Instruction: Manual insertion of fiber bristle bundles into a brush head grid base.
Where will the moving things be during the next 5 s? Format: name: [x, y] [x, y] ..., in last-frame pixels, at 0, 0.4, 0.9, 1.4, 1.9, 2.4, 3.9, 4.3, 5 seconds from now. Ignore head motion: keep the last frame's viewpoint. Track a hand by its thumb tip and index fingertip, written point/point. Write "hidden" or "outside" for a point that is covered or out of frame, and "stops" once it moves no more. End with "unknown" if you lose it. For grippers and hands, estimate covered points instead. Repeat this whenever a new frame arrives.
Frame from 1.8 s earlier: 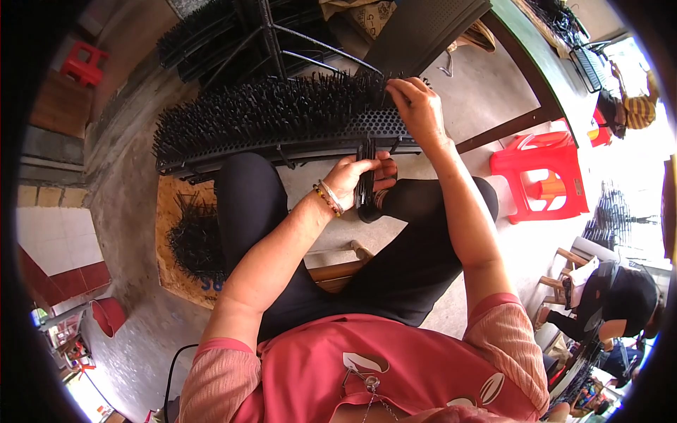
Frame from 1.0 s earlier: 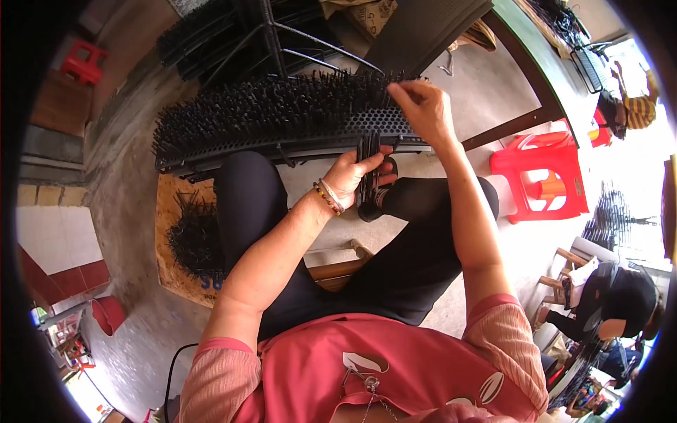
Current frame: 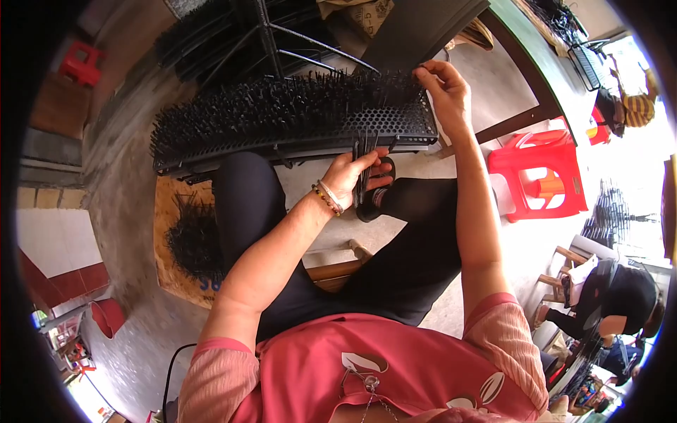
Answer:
right hand: [421, 71]/[421, 67] [411, 75]/[411, 73] [413, 78]/[413, 75] [414, 78]/[413, 75] [411, 81]/[410, 76] [413, 77]/[411, 76] [397, 94]/[393, 86] [403, 87]/[401, 80] [404, 86]/[406, 79]

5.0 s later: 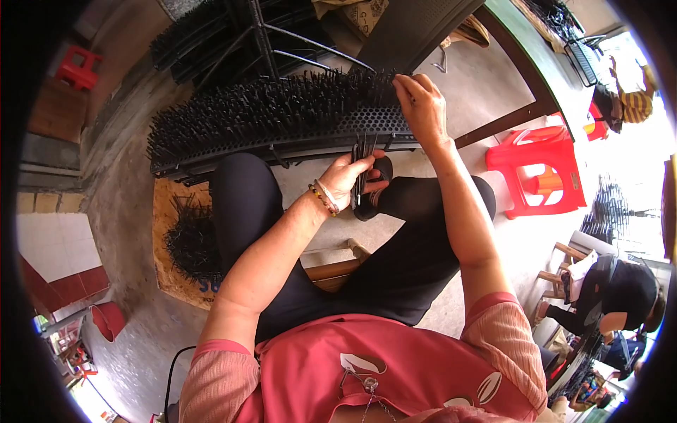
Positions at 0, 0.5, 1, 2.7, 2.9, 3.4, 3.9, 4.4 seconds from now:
right hand: [399, 84]/[401, 77] [398, 85]/[397, 78] [393, 88]/[393, 83] [407, 84]/[408, 79] [407, 85]/[409, 79] [409, 95]/[409, 90] [378, 125]/[380, 137] [440, 75]/[441, 70]

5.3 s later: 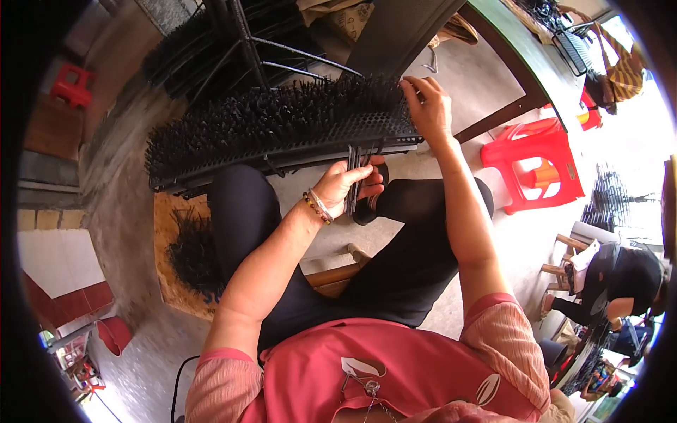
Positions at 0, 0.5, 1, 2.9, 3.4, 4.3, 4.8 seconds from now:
left hand: [371, 168]/[380, 163] [365, 150]/[378, 147] [367, 157]/[380, 157] [369, 165]/[382, 166] [369, 166]/[382, 166] [368, 167]/[384, 163] [369, 161]/[387, 157]
right hand: [406, 85]/[408, 80] [369, 130]/[370, 136] [437, 76]/[433, 78] [411, 81]/[415, 79] [409, 85]/[412, 81] [408, 87]/[408, 80] [395, 104]/[397, 104]

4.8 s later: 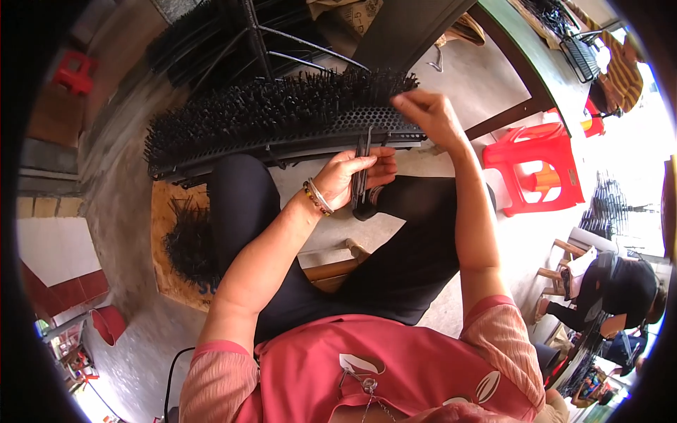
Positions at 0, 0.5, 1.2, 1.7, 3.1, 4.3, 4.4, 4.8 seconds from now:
bundle of black bristles: [360, 172] [356, 171] [350, 175] [348, 175] [357, 180] [361, 166] [363, 169] [377, 133]
left hand: [374, 156]/[391, 153] [373, 152]/[388, 148] [369, 157]/[379, 155] [367, 157]/[377, 155] [364, 169]/[379, 165] [368, 152]/[384, 142] stops
right hand: [401, 101]/[403, 100] [385, 109]/[380, 116] [447, 74]/[448, 71] [439, 75]/[441, 72] [439, 78]/[445, 67] [392, 115]/[391, 116] [374, 134]/[375, 135] [384, 108]/[380, 114]

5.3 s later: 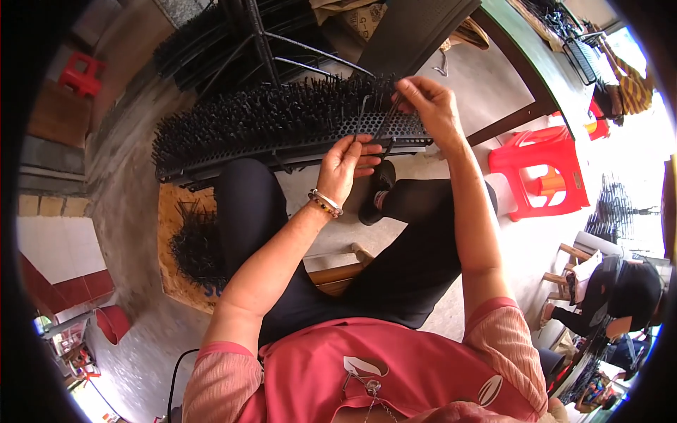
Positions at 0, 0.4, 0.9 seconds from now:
bundle of black bristles: [392, 109] [379, 90] [378, 91]
left hand: [358, 141]/[370, 140] [369, 154]/[379, 155] [372, 157]/[382, 157]
right hand: [399, 86]/[394, 89] [386, 78]/[385, 76] [384, 79]/[382, 78]

